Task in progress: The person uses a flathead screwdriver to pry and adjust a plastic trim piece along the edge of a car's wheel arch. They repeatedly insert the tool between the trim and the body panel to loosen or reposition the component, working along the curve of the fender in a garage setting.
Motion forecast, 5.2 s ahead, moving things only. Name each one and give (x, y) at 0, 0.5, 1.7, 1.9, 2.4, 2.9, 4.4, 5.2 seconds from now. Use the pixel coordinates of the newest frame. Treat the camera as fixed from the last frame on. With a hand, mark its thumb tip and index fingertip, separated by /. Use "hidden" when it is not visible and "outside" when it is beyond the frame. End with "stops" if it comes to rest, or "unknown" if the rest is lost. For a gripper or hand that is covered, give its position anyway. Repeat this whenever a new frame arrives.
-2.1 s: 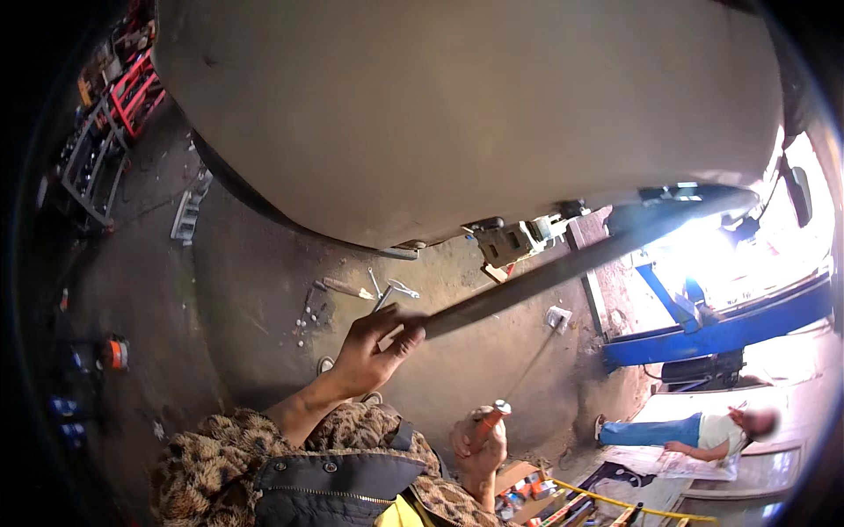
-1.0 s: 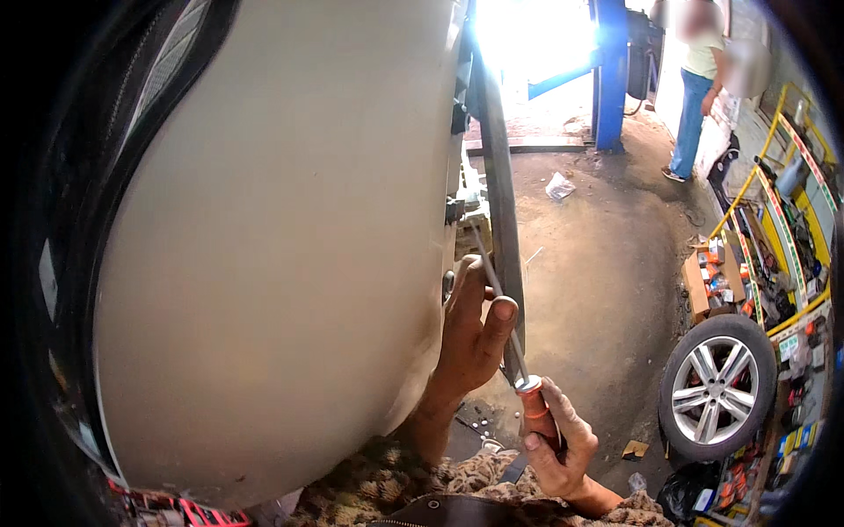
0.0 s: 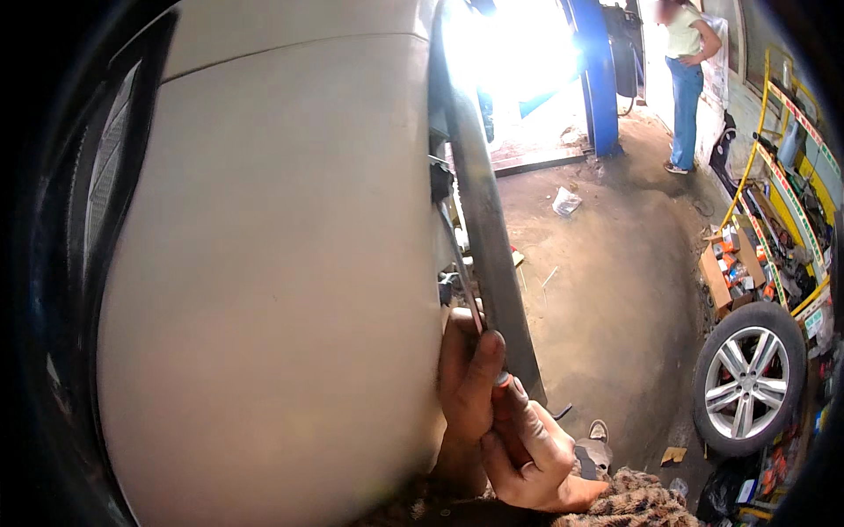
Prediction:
orange-handled flathead screwdriver: (480, 324) (477, 317) (499, 326) (505, 333) (484, 336) (475, 345) (466, 297) (476, 327)
dark plastic wheel arch trim: (480, 191) (470, 181) (484, 152) (472, 154) (485, 179) (483, 185) (477, 166) (475, 170)
left hand: (490, 328)/(491, 335) (490, 317)/(489, 334) (482, 272)/(503, 278) (484, 288)/(486, 289) (497, 364)/(500, 312) (483, 363)/(497, 301) (468, 311)/(484, 287) (472, 342)/(487, 296)
right hand: (499, 437)/(512, 381) (507, 432)/(510, 370) (505, 404)/(520, 351) (541, 397)/(520, 343) (484, 412)/(504, 364) (480, 434)/(499, 371) (478, 376)/(491, 323) (481, 407)/(495, 358)

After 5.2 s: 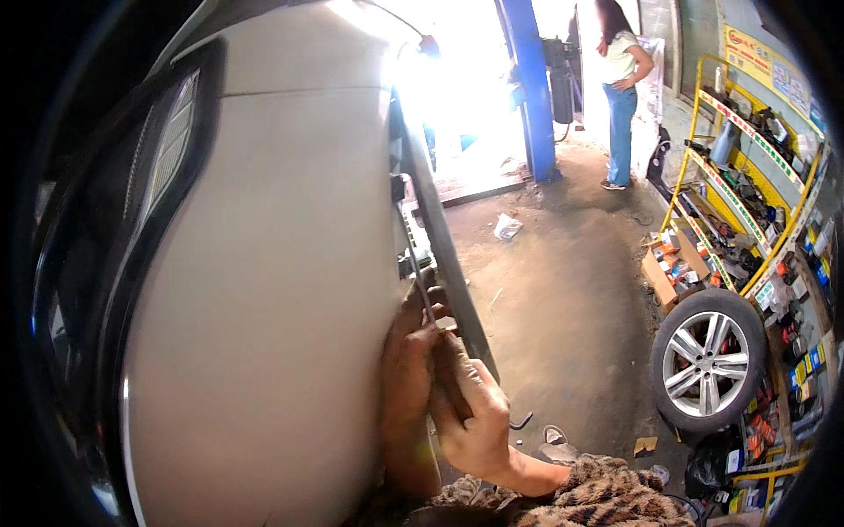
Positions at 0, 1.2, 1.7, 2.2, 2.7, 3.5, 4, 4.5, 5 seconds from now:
orange-handled flathead screwdriver: (433, 318) (434, 319) (429, 306) (432, 294) (436, 293) (414, 282) (425, 292) (425, 269) (420, 271)
left hand: (430, 333)/(439, 296) (439, 328)/(446, 291) (429, 310)/(444, 296) (432, 307)/(446, 259) (444, 313)/(443, 279) (407, 293)/(428, 281) (420, 284)/(451, 281) (418, 274)/(439, 272) (416, 270)/(437, 267)
right hand: (445, 389)/(451, 341) (446, 389)/(456, 339) (442, 376)/(451, 327) (451, 376)/(458, 320) (456, 377)/(463, 325) (438, 381)/(447, 325) (449, 379)/(458, 326) (447, 367)/(457, 313) (439, 365)/(444, 309)

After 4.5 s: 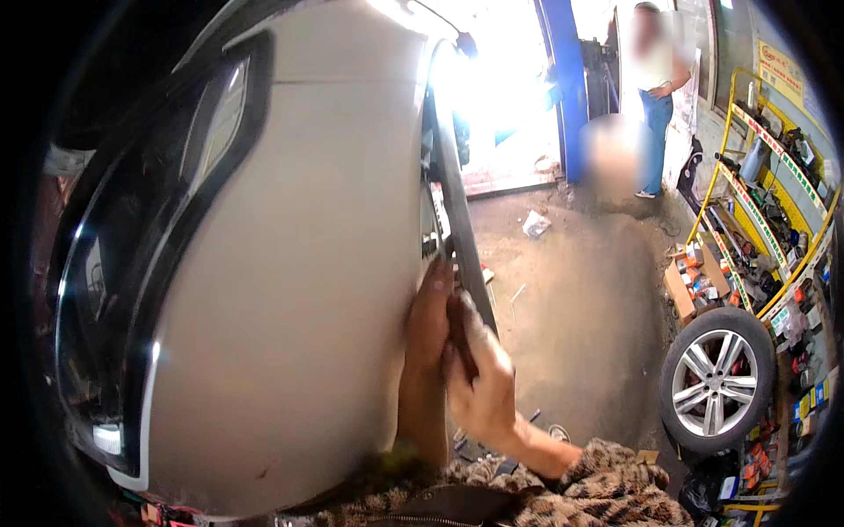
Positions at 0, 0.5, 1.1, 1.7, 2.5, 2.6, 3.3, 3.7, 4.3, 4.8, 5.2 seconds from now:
orange-handled flathead screwdriver: (443, 256) (438, 256) (469, 311) (528, 266) (521, 282) (520, 281) (489, 264) (439, 233) (468, 281) (509, 253) (515, 245)
dark plastic wheel arch trim: (451, 178) (450, 185) (456, 186) (457, 190) (444, 186) (441, 189) (430, 188) (412, 197) (378, 195) (408, 180) (468, 161)
left hand: (437, 260)/(458, 260) (436, 256)/(456, 256) (427, 248)/(467, 254) (441, 244)/(472, 245) (445, 228)/(445, 204) (455, 233)/(455, 209) (456, 457)/(462, 457) (440, 404)/(442, 395) (434, 351)/(399, 355) (467, 304)/(437, 306) (533, 303)/(501, 276)
right hand: (455, 348)/(469, 298) (448, 344)/(458, 294) (477, 391)/(495, 338) (517, 324)/(520, 298) (515, 337)/(514, 311) (514, 338)/(513, 312) (463, 312)/(473, 298) (414, 273)/(441, 269) (466, 302)/(475, 303) (537, 281)/(520, 270) (523, 273)/(510, 253)

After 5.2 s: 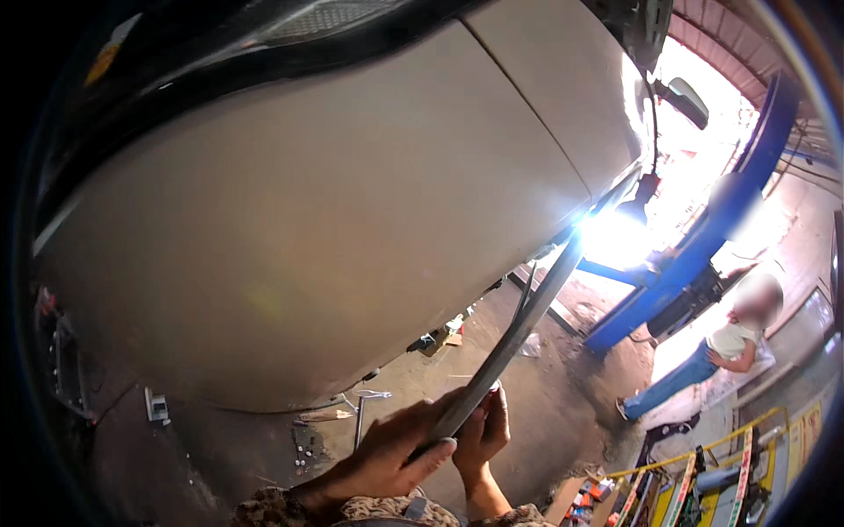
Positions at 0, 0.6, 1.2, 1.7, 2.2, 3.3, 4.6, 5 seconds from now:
orange-handled flathead screwdriver: (497, 379) (488, 376) (482, 350) (475, 327) (465, 320) (490, 357) (467, 331) (459, 323)
dark plastic wheel arch trim: (547, 290) (540, 296) (551, 281) (553, 276) (545, 284) (554, 284) (520, 275) (530, 279)
left hand: (452, 450)/(456, 402) (431, 447)/(447, 389) (415, 443)/(450, 394) (414, 441)/(441, 404) (423, 450)/(454, 402) (433, 447)/(462, 398) (416, 431)/(429, 388) (426, 446)/(435, 397)
right hand: (477, 406)/(487, 378) (464, 398)/(490, 376) (466, 384)/(485, 363) (436, 366)/(453, 348) (411, 403)/(402, 389) (465, 393)/(486, 369) (449, 364)/(471, 340) (447, 378)/(468, 354)

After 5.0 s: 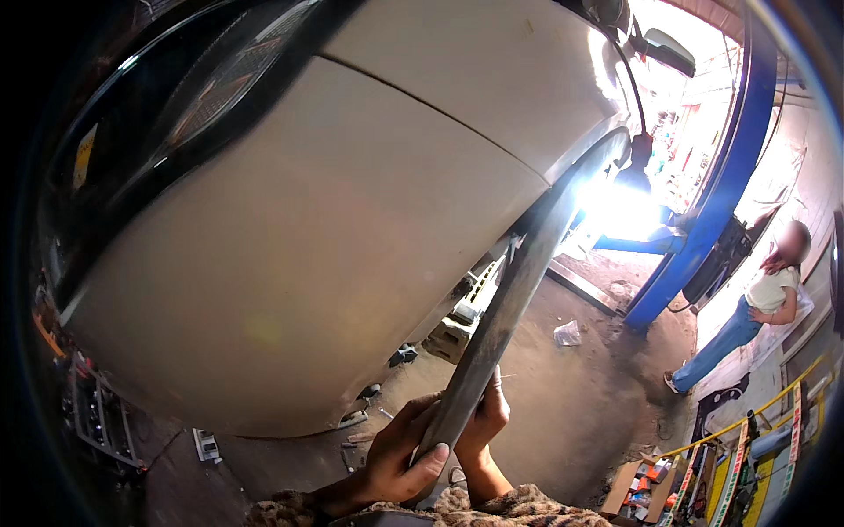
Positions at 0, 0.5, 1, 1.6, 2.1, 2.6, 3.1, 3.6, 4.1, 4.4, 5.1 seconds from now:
orange-handled flathead screwdriver: (474, 325) (467, 318) (471, 324) (452, 308) (448, 359) (516, 365) (615, 367) (748, 299) (701, 255) (697, 262) (685, 372)
dark plastic wheel arch trim: (526, 270) (527, 264) (531, 268) (527, 271) (578, 259) (563, 273) (541, 316) (499, 262) (511, 293) (488, 307) (507, 299)
left hand: (444, 452)/(446, 402) (438, 445)/(443, 402) (460, 425)/(461, 387) (482, 437)/(474, 367) (502, 435)/(523, 374) (491, 435)/(511, 377) (463, 444)/(479, 395) (407, 425)/(386, 428) (394, 421)/(375, 433) (379, 432)/(341, 446) (389, 431)/(369, 431)
right hand: (467, 382)/(485, 355) (441, 348)/(450, 332) (436, 366)/(439, 352) (436, 365)/(434, 352) (457, 339)/(448, 331) (513, 388)/(496, 389) (584, 377)/(582, 375) (751, 275)/(752, 246) (677, 212)/(667, 188) (676, 224)/(658, 217) (688, 336)/(670, 318)

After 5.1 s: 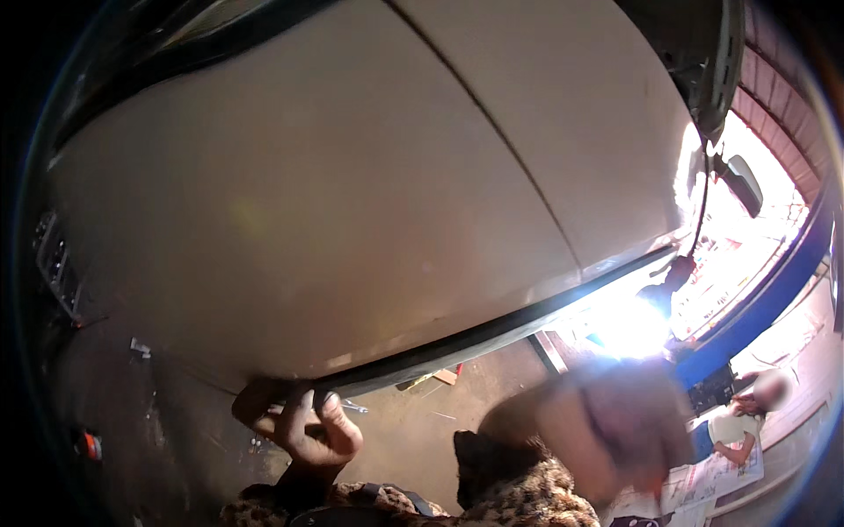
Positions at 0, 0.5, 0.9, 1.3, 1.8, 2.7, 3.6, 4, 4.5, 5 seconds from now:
orange-handled flathead screwdriver: (657, 474) (706, 446) (734, 385) (713, 340) (574, 408) (343, 487) (255, 388) (266, 377) (266, 349) (259, 349)
dark plastic wheel arch trim: (508, 329) (543, 293) (546, 266) (564, 247) (538, 225) (448, 131) (267, 230) (220, 199) (203, 254) (170, 299)
left hand: (324, 400)/(305, 389) (460, 353)/(486, 318) (437, 327)/(476, 286) (433, 315)/(475, 270) (385, 309)/(428, 264) (311, 292)/(384, 284) (339, 320)/(393, 294) (307, 329)/(277, 334) (299, 350)/(278, 356) (290, 362)/(229, 372)
right hand: (673, 439)/(666, 413) (710, 398)/(705, 383) (726, 319)/(721, 306) (708, 273)/(708, 269) (548, 407)/(546, 403) (341, 504)/(345, 504) (250, 414)/(262, 397) (250, 403)/(268, 397) (259, 379)/(262, 378) (251, 384)/(267, 379)

